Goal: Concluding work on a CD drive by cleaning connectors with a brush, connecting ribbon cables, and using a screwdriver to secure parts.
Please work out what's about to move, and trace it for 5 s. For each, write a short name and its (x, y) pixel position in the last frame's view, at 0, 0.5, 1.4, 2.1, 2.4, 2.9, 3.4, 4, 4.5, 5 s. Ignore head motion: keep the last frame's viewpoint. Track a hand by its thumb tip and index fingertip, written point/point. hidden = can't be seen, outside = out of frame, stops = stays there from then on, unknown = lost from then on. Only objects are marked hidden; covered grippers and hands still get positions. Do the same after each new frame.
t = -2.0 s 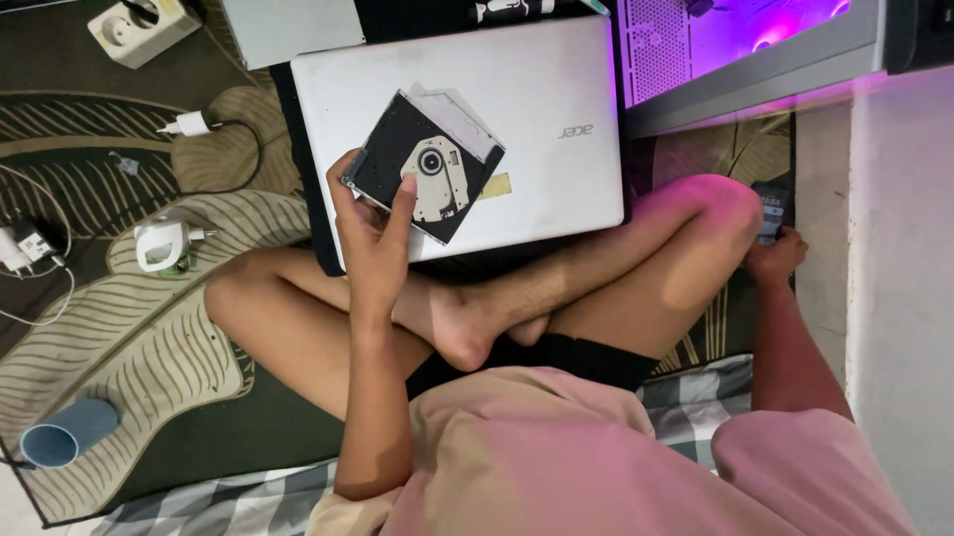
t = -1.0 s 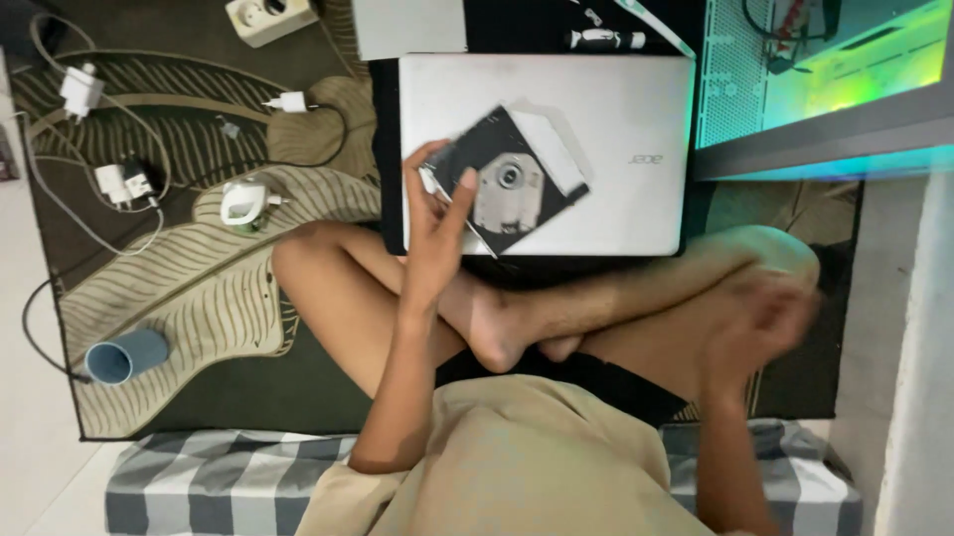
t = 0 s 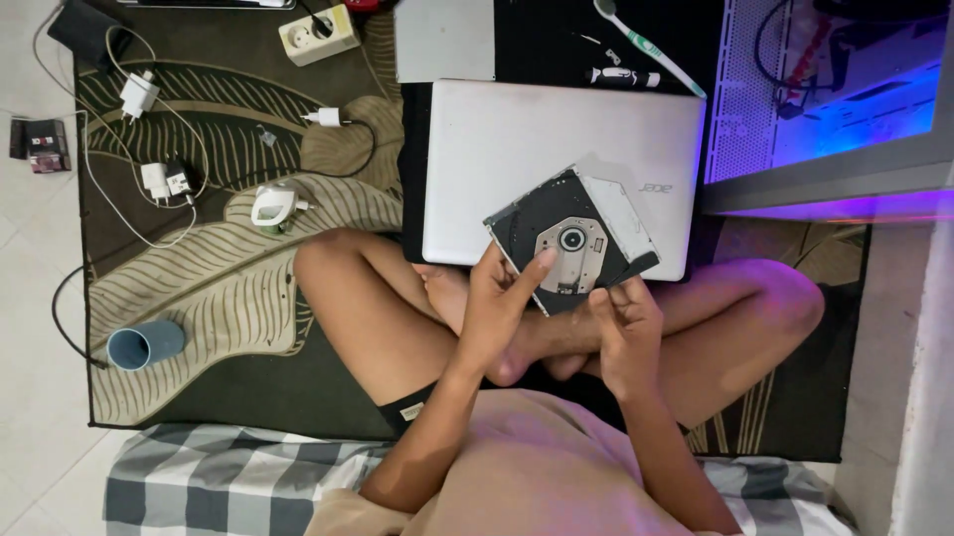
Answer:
black laptop CD drive: (571, 238) (529, 210) (517, 168) (517, 166) (516, 167) (523, 152) (534, 162) stops
grey metal drive cover plate: (444, 37) (444, 37) (444, 37) (444, 37) (444, 37) (444, 37) (444, 37) (469, 30) (448, 35) (357, 46)
black and white screwdriver: (622, 77) (622, 77) (622, 77) (622, 77) (622, 77) (626, 81) (702, 75) (668, 118) (664, 118) (650, 131)
left hand: (551, 251)/(546, 227) (515, 215)/(506, 188) (499, 169)/(495, 149) (500, 165)/(496, 147) (501, 165)/(497, 146) (509, 156)/(471, 111) (503, 48)/(501, 33) (481, 20)/(483, 17) (422, 38)/(400, 65) (313, 54)/(330, 36)
right hand: (601, 286)/(605, 251) (574, 288)/(574, 249) outside (618, 29)/(617, 21) (591, 14)/(588, 11) (621, 87)/(619, 63) (671, 98)/(794, 6) (650, 121)/(719, 70) (643, 119)/(712, 69) (640, 120)/(677, 75)

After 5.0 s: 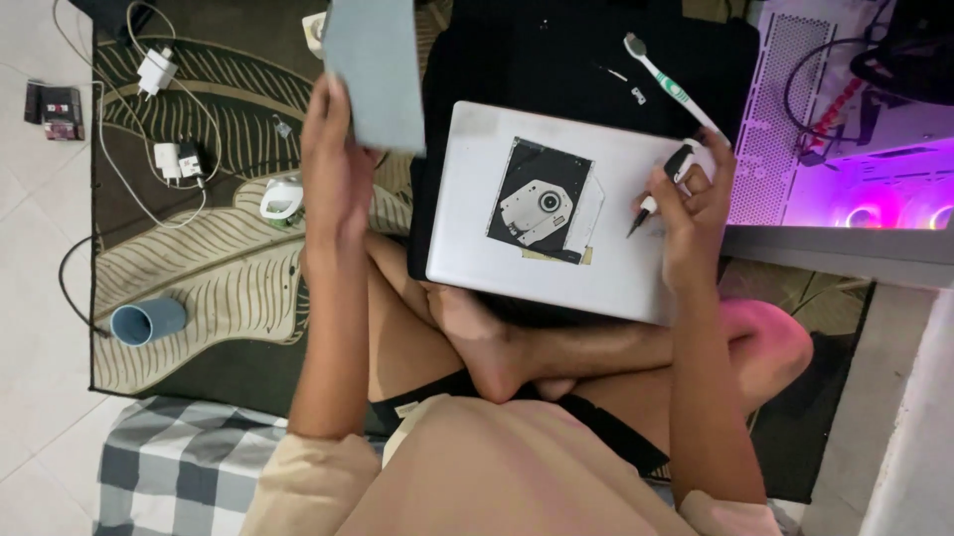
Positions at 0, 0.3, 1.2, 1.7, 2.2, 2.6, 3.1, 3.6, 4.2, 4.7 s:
black laptop CD drive: (544, 201) (544, 201) (537, 197) (554, 201) (562, 201) (593, 220) (607, 233) (583, 234) (488, 210) (487, 211)
grey metal drive cover plate: (377, 71) (398, 274) (425, 271) (437, 273) (463, 232) (469, 196) (489, 191) (534, 163) stops
black and white screwdriver: (665, 182) (658, 136) (637, 112) (637, 112) (637, 112) (637, 112) (637, 112) (637, 112) (635, 112) (723, 49)
left hand: (332, 87)/(351, 61) (402, 257)/(422, 244) (382, 248)/(394, 225) (398, 241)/(413, 226) (429, 202)/(437, 190) (435, 201)/(424, 183) (476, 212)/(436, 178) (527, 253)/(519, 210) (475, 218)/(461, 190) (476, 219)/(460, 194)
right hand: (656, 172)/(699, 131) (652, 156)/(673, 92) (507, 235)/(550, 184) (531, 238)/(558, 176) (566, 213)/(560, 178) (601, 250)/(661, 193) (631, 261)/(703, 220) (611, 264)/(661, 228) (636, 116)/(644, 105) (737, 36)/(744, 28)

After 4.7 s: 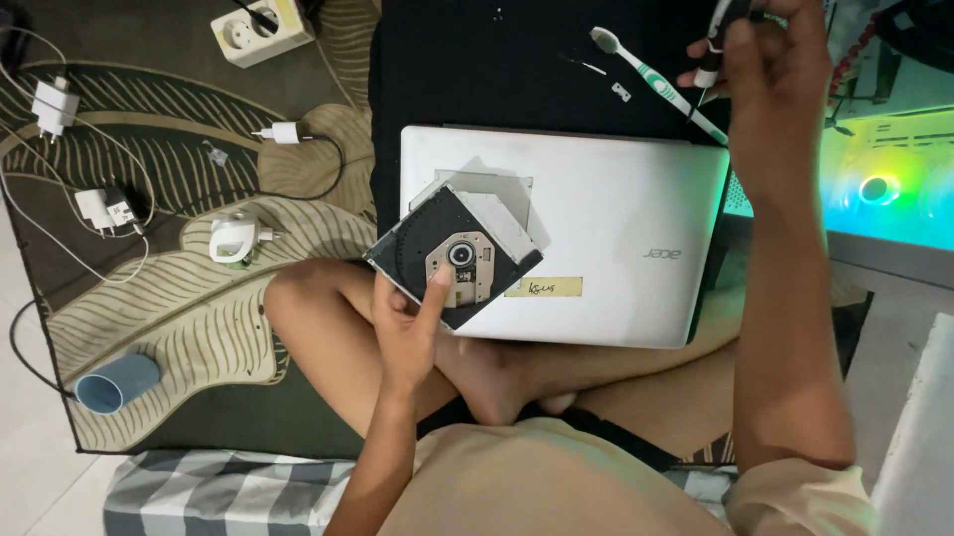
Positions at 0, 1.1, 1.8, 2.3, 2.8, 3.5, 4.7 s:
black laptop CD drive: (455, 256) (449, 249) (447, 253) (420, 259) (364, 324) (339, 366) (513, 363)
grey metal drive cover plate: (505, 191) (505, 191) (505, 191) (505, 191) (467, 226) (498, 301) (604, 340)
black and white screwdriver: (718, 42) (686, 80) (662, 93) (588, 133) stops
left hand: (442, 273)/(422, 240) (433, 268)/(419, 238) (450, 274)/(414, 236) (428, 280)/(387, 236) (385, 353)/(317, 302) (361, 398)/(295, 353) (441, 346)/(444, 290)
right hand: (736, 25)/(744, 12) (693, 76)/(707, 52) (661, 110)/(661, 74) (559, 159)/(557, 125) (494, 267)/(509, 182) (474, 364)/(469, 330) (615, 397)/(709, 306)

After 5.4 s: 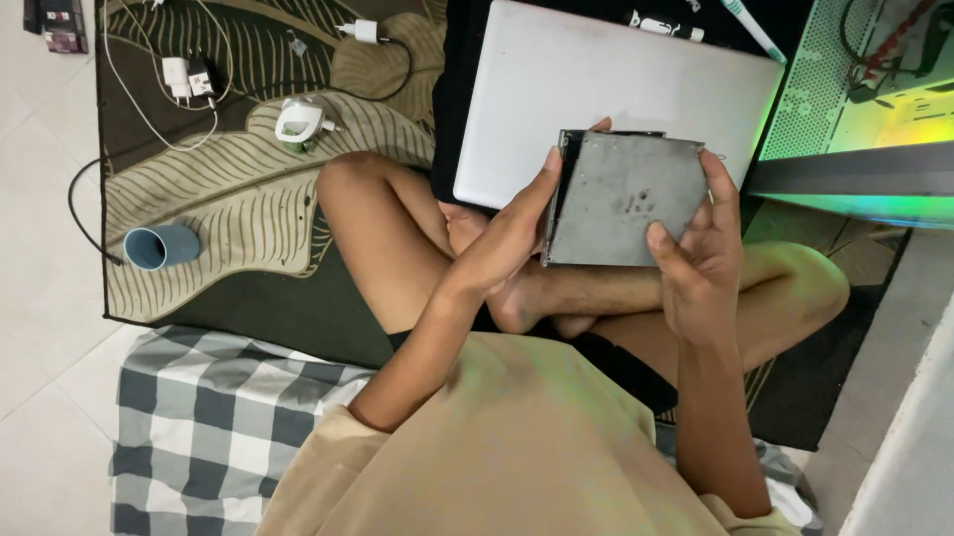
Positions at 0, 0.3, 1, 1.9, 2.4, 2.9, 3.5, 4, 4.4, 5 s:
black laptop CD drive: (563, 194) (610, 141) (593, 167) (563, 208) hidden hidden hidden hidden hidden hidden
grey metal drive cover plate: (629, 199) (619, 201) (597, 223) (567, 243) (583, 208) (581, 219) (575, 227) (554, 124) (538, 67) (538, 84)
left hand: (542, 139)/(537, 131) (557, 132)/(554, 124) (564, 208)/(566, 147) (543, 242)/(545, 214) (546, 224)/(533, 202) (532, 200)/(528, 166) (566, 190)/(548, 158) (544, 144)/(505, 84) (538, 117)/(491, 65) (546, 127)/(495, 92)
right hand: (649, 223)/(705, 152) (644, 222)/(695, 152) (670, 224)/(677, 199) (638, 253)/(648, 241) (623, 224)/(639, 224) (626, 251)/(617, 246) (604, 246)/(608, 245) (696, 71)/(704, 55) (607, 100)/(601, 114) (569, 141)/(566, 171)

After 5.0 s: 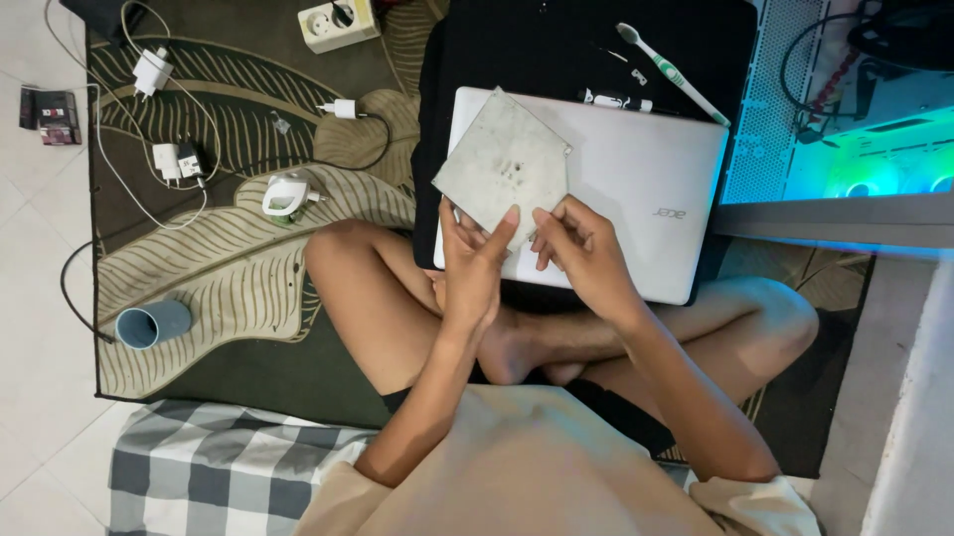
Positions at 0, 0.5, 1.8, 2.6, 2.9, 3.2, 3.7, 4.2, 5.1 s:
grey metal drive cover plate: (504, 165) (519, 188) (536, 186) stops
black and white screwdriver: (616, 101) (606, 92) outside (677, 205) (694, 252) (689, 285) (678, 290) (636, 308) (631, 159)
left hand: (515, 205)/(466, 174) (501, 228)/(488, 197) (464, 240)/(471, 210) (565, 262)/(561, 232) (570, 285)/(568, 274) (565, 296)/(567, 285) (562, 289)/(564, 284) (561, 286)/(564, 276) (555, 188)/(516, 139)
right hand: (538, 215)/(537, 241) (614, 97)/(611, 80) outside (639, 211)/(763, 166) (651, 255)/(794, 225) (641, 292)/(794, 271) (633, 285)/(771, 287) (621, 286)/(688, 337) (616, 172)/(672, 125)

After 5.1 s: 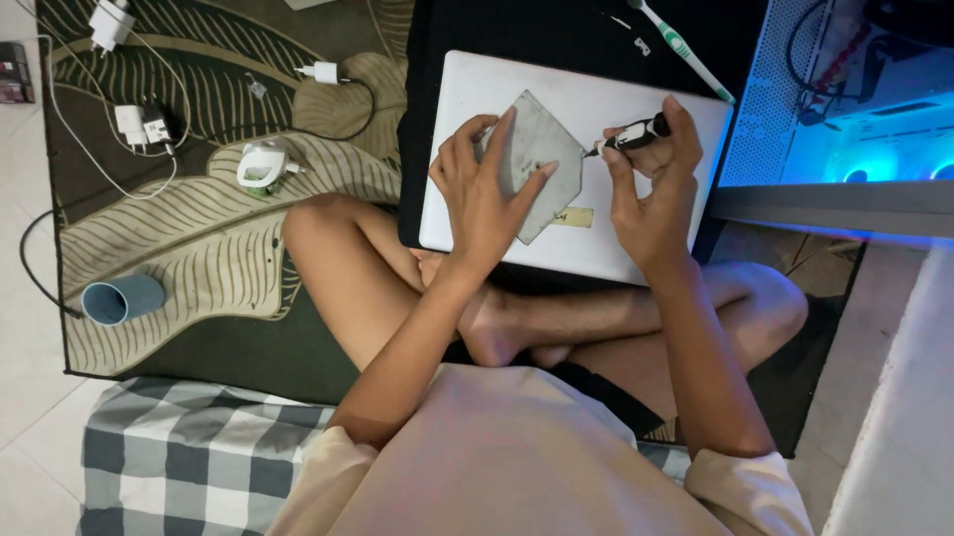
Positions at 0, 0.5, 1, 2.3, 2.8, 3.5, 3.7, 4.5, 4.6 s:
black and white screwdriver: (634, 137) (623, 142) (612, 144) (623, 137) (628, 142) (625, 144) (609, 154) (610, 145) (615, 150)
right hand: (617, 151)/(680, 101) (605, 157)/(657, 109) (594, 160)/(635, 112) (594, 153)/(660, 101) (597, 160)/(669, 118) (594, 156)/(661, 111) (599, 164)/(636, 128) (591, 158)/(633, 111) (585, 158)/(643, 119)

